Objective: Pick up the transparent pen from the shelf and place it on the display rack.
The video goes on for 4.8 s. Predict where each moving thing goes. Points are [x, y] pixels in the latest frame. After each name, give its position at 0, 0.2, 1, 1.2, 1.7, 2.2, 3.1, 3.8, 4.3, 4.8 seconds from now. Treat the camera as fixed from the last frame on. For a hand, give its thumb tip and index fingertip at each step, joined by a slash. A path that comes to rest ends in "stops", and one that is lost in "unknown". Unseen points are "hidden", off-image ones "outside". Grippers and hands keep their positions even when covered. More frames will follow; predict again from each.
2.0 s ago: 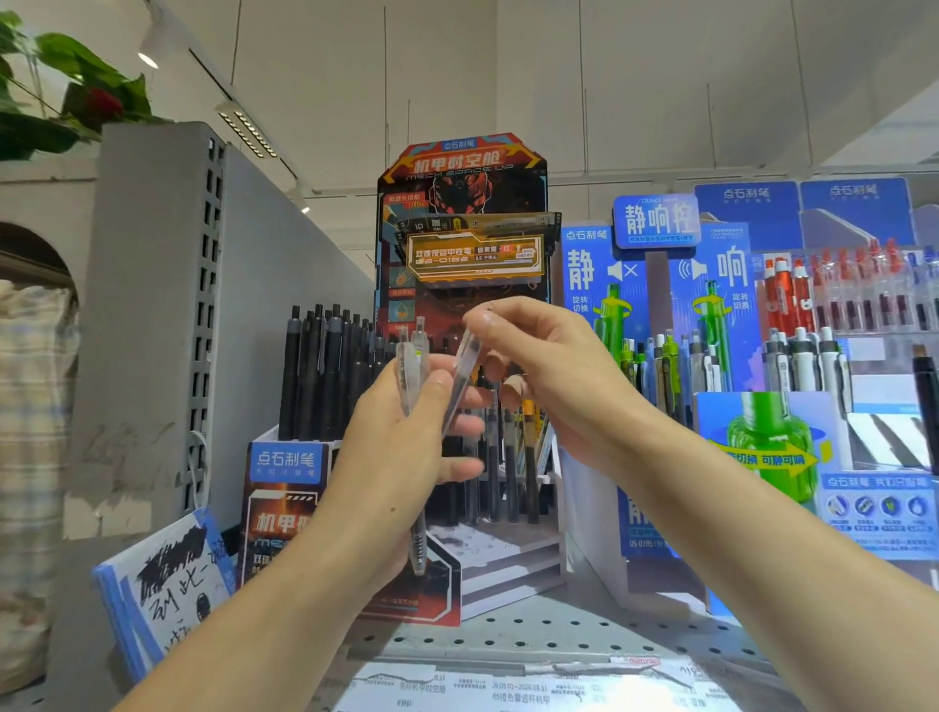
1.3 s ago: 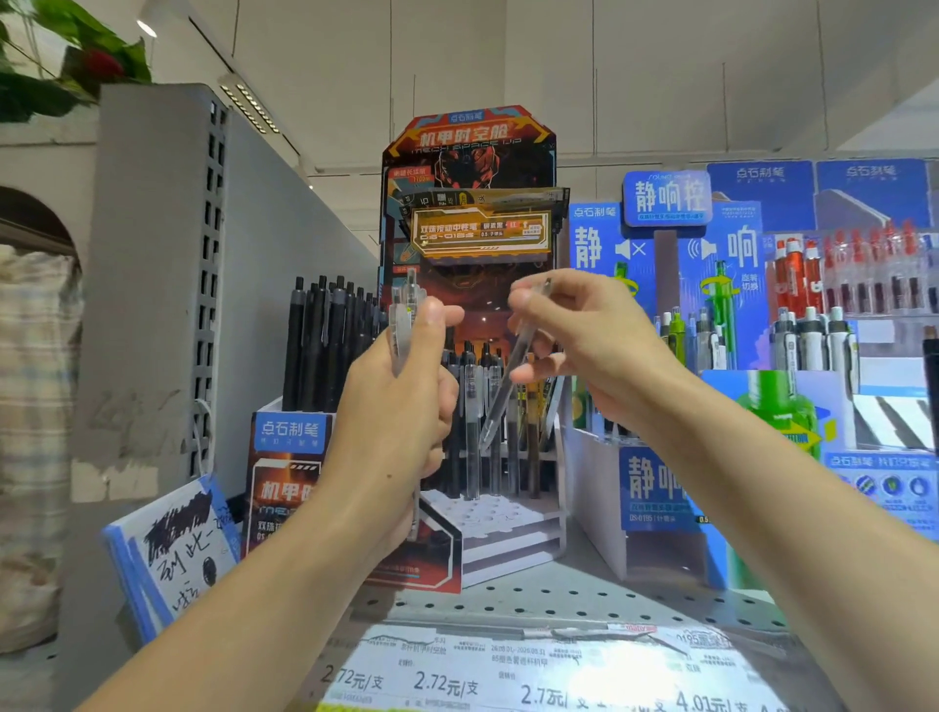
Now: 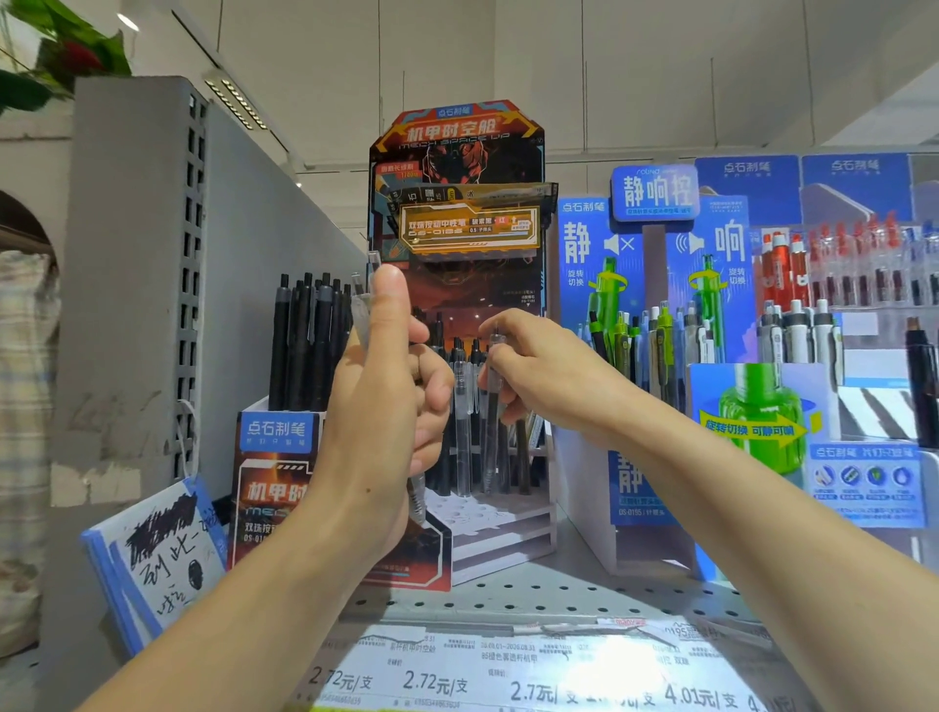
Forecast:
transparent pen: [384, 360] [382, 359] [409, 370] [428, 384] [534, 343] [504, 411] [499, 426] [500, 426] [502, 425] [486, 426]
transparent pen: [389, 404] [390, 403] [406, 414] [418, 426] [402, 420] [435, 387] [447, 392] [448, 394] [449, 392] [452, 376]
left hand: [384, 266]/[430, 335] [390, 273]/[427, 338] [424, 285]/[448, 352] [448, 295]/[479, 377] [435, 297]/[481, 366] [434, 338]/[455, 362] [446, 330]/[472, 343] [450, 332]/[474, 342] [450, 326]/[478, 334] [456, 343]/[467, 335]
right hand: [496, 343]/[476, 330] [488, 359]/[473, 339] [473, 351]/[477, 340] [455, 307]/[436, 328] [559, 262]/[540, 286] [505, 358]/[508, 359] [495, 363]/[497, 379] [491, 350]/[498, 353] [498, 347]/[494, 346] [481, 280]/[466, 287]

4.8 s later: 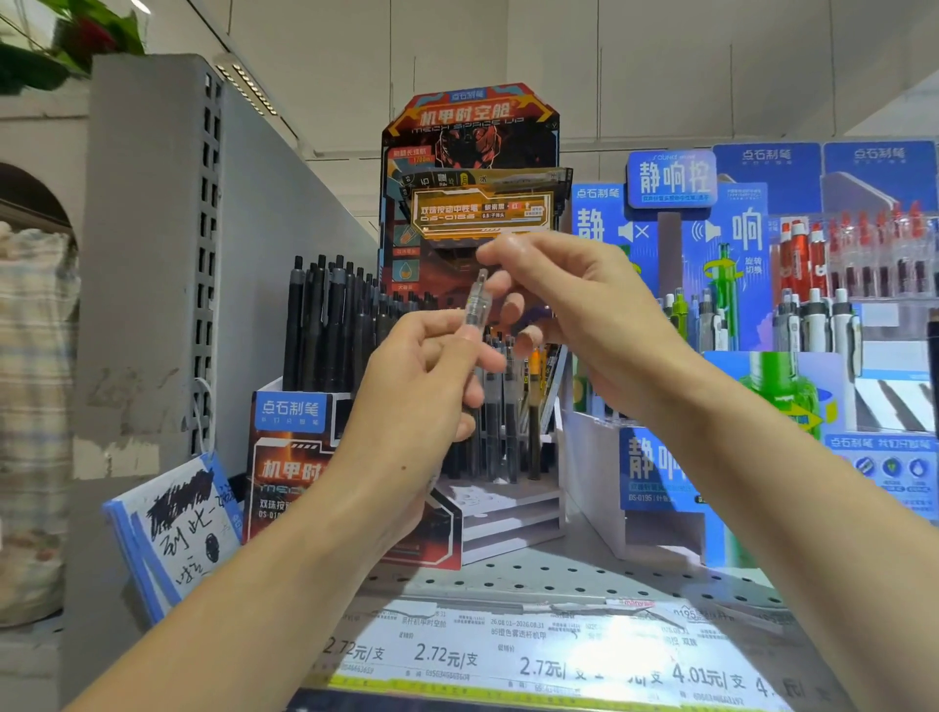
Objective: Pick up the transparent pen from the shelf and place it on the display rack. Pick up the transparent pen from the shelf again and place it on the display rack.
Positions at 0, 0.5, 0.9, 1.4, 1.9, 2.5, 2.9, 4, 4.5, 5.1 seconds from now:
transparent pen: [464, 360] [496, 329] [512, 360] [485, 404] [474, 411] [469, 415] [469, 412] hidden hidden hidden
left hand: [469, 326]/[479, 318] [476, 367]/[484, 368] [526, 508]/[530, 530] [540, 586]/[549, 584] [544, 592]/[552, 591] [546, 601]/[547, 596] [546, 589]/[543, 603] unknown
right hand: [495, 263]/[480, 270] [533, 242]/[516, 240] [528, 272]/[516, 263] [488, 318]/[478, 310] [472, 339]/[468, 326] [465, 346]/[474, 346] [468, 360]/[479, 343] outside outside outside

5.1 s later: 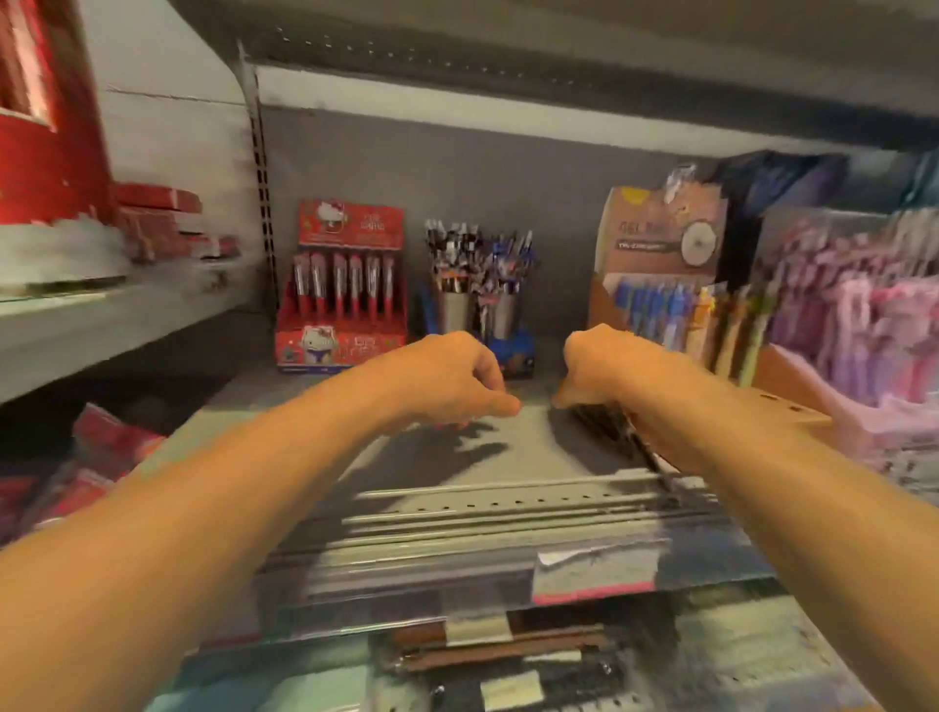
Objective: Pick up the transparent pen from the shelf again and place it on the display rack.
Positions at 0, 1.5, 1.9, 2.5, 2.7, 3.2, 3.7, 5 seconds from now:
bunch of transparent pens: [594, 421] [519, 420] [519, 426] [507, 403] [480, 392] [477, 353] [473, 328] [454, 334]
transparent pen: [646, 455] [646, 455] [646, 455] [646, 455] [646, 455] [646, 455] [646, 455] [619, 436]
left hand: [524, 407]/[502, 411] [474, 392]/[457, 415] [466, 388]/[451, 415] [455, 342]/[455, 398] [448, 306]/[461, 331] [469, 290]/[490, 304] [490, 280]/[485, 268] [487, 287]/[480, 280]
right hand: [559, 396]/[573, 378] [478, 417]/[497, 392] [474, 420]/[488, 387] [472, 392]/[494, 388] [442, 372]/[462, 382] [449, 321]/[446, 323] [444, 354]/[454, 349] [571, 427]/[590, 423]

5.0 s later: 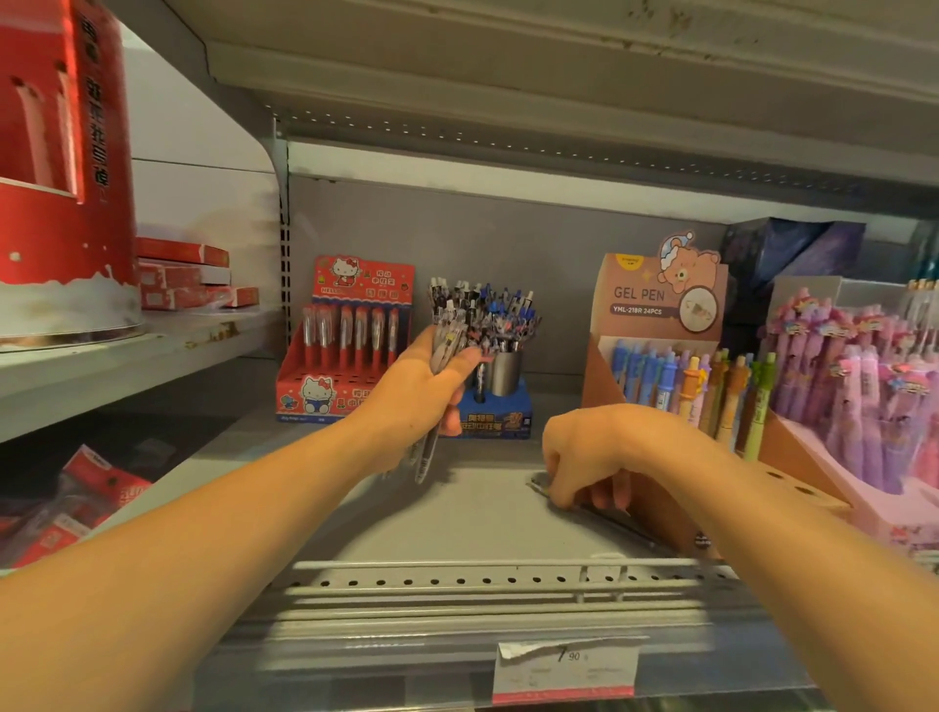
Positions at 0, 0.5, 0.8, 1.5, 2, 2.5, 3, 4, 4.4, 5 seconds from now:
bunch of transparent pens: [437, 393] [455, 360] [200, 194] hidden hidden hidden hidden hidden hidden hidden
transparent pen: [594, 514] [513, 400] [271, 322] hidden hidden hidden hidden outside outside outside
left hand: [474, 348]/[464, 342] [486, 331]/[475, 357] [251, 133]/[242, 183] unknown
right hand: [560, 495]/[580, 492] [495, 362]/[495, 344] [291, 276]/[323, 271] unknown

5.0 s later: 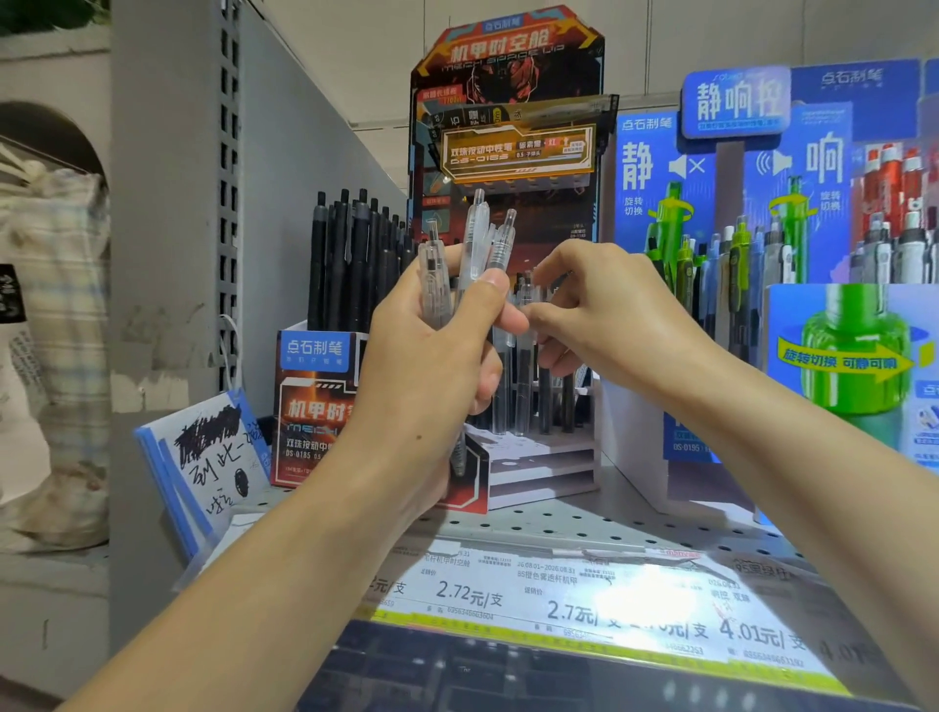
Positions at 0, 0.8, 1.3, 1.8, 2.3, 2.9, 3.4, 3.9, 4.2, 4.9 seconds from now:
bunch of transparent pens: [467, 326] [468, 331] [472, 343] [462, 336] [468, 329] [469, 332] [469, 342] [469, 367] [481, 367] [450, 330]
transparent pen: [487, 320] [494, 331] [499, 319] [576, 295] [560, 339] [551, 353] [527, 347] stops
transparent pen: hidden hidden hidden hidden [479, 314] [484, 316] [481, 331] [511, 340] [537, 315] [519, 319]
left hand: [494, 268]/[496, 254] [497, 278]/[496, 266] [488, 259]/[531, 286] [481, 262]/[511, 281] [486, 277]/[502, 284] [490, 271]/[513, 268] [485, 280]/[511, 275] [511, 273]/[542, 289] [522, 275]/[550, 284] [478, 209]/[501, 235]
right hand: [528, 306]/[536, 282] [513, 310]/[525, 274] [515, 253]/[483, 260] [574, 202]/[596, 220] [541, 272]/[577, 273] [530, 294]/[557, 305] [545, 254]/[553, 259] [523, 243]/[506, 243] [531, 230]/[540, 240] [538, 247]/[538, 252]

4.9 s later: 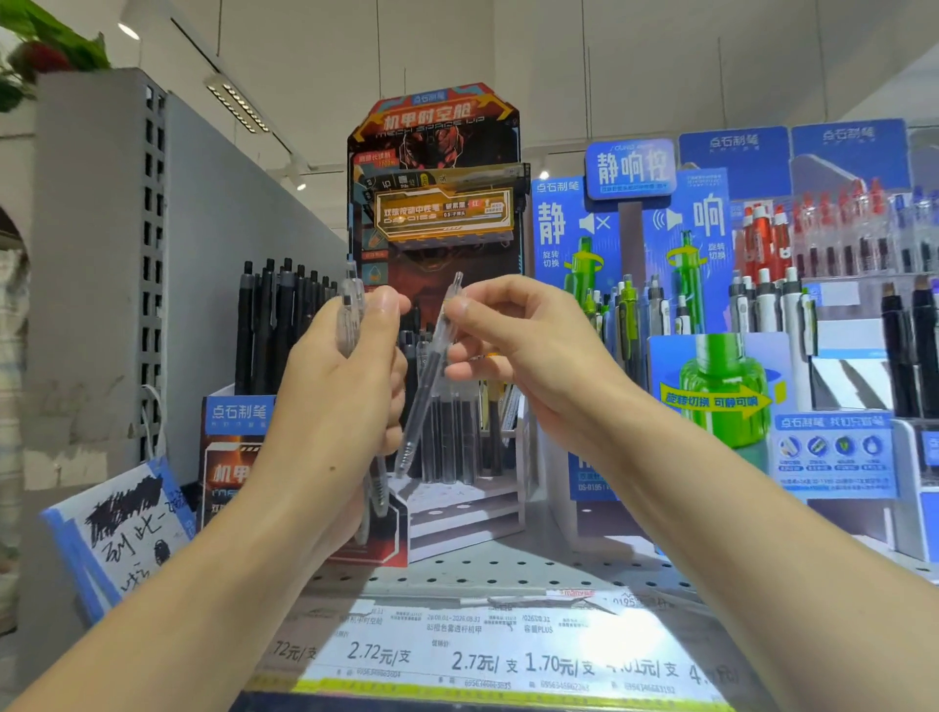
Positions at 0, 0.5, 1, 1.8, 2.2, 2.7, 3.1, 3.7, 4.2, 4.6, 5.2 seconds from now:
bunch of transparent pens: [362, 393] [341, 402] [335, 431] [356, 420] [359, 430] [361, 440] [336, 446] [353, 409] [360, 411] [367, 410] [385, 405]
transparent pen: [428, 379] [428, 390] [433, 393] [416, 406] [411, 415] stops
transparent pen: hidden hidden hidden [365, 399] [367, 402] [389, 422] [461, 369] [453, 390] [447, 396] [439, 408] [432, 413]
left hand: [382, 284]/[408, 303] [359, 286]/[398, 286] [366, 300]/[423, 347] [376, 333]/[408, 345] [369, 330]/[383, 334] [401, 324]/[428, 342] [340, 306]/[378, 341] [360, 324]/[380, 341] [362, 317]/[383, 330] [372, 333]/[388, 332] [388, 341]/[397, 332]
right hand: [450, 309]/[454, 311] [450, 327]/[457, 325] [456, 330]/[462, 330] [432, 352]/[441, 339] [425, 360]/[440, 389] [407, 305]/[387, 319] [473, 259]/[491, 286] [440, 311]/[470, 323] [433, 321]/[469, 335] [444, 344]/[451, 366] [425, 308]/[432, 333]

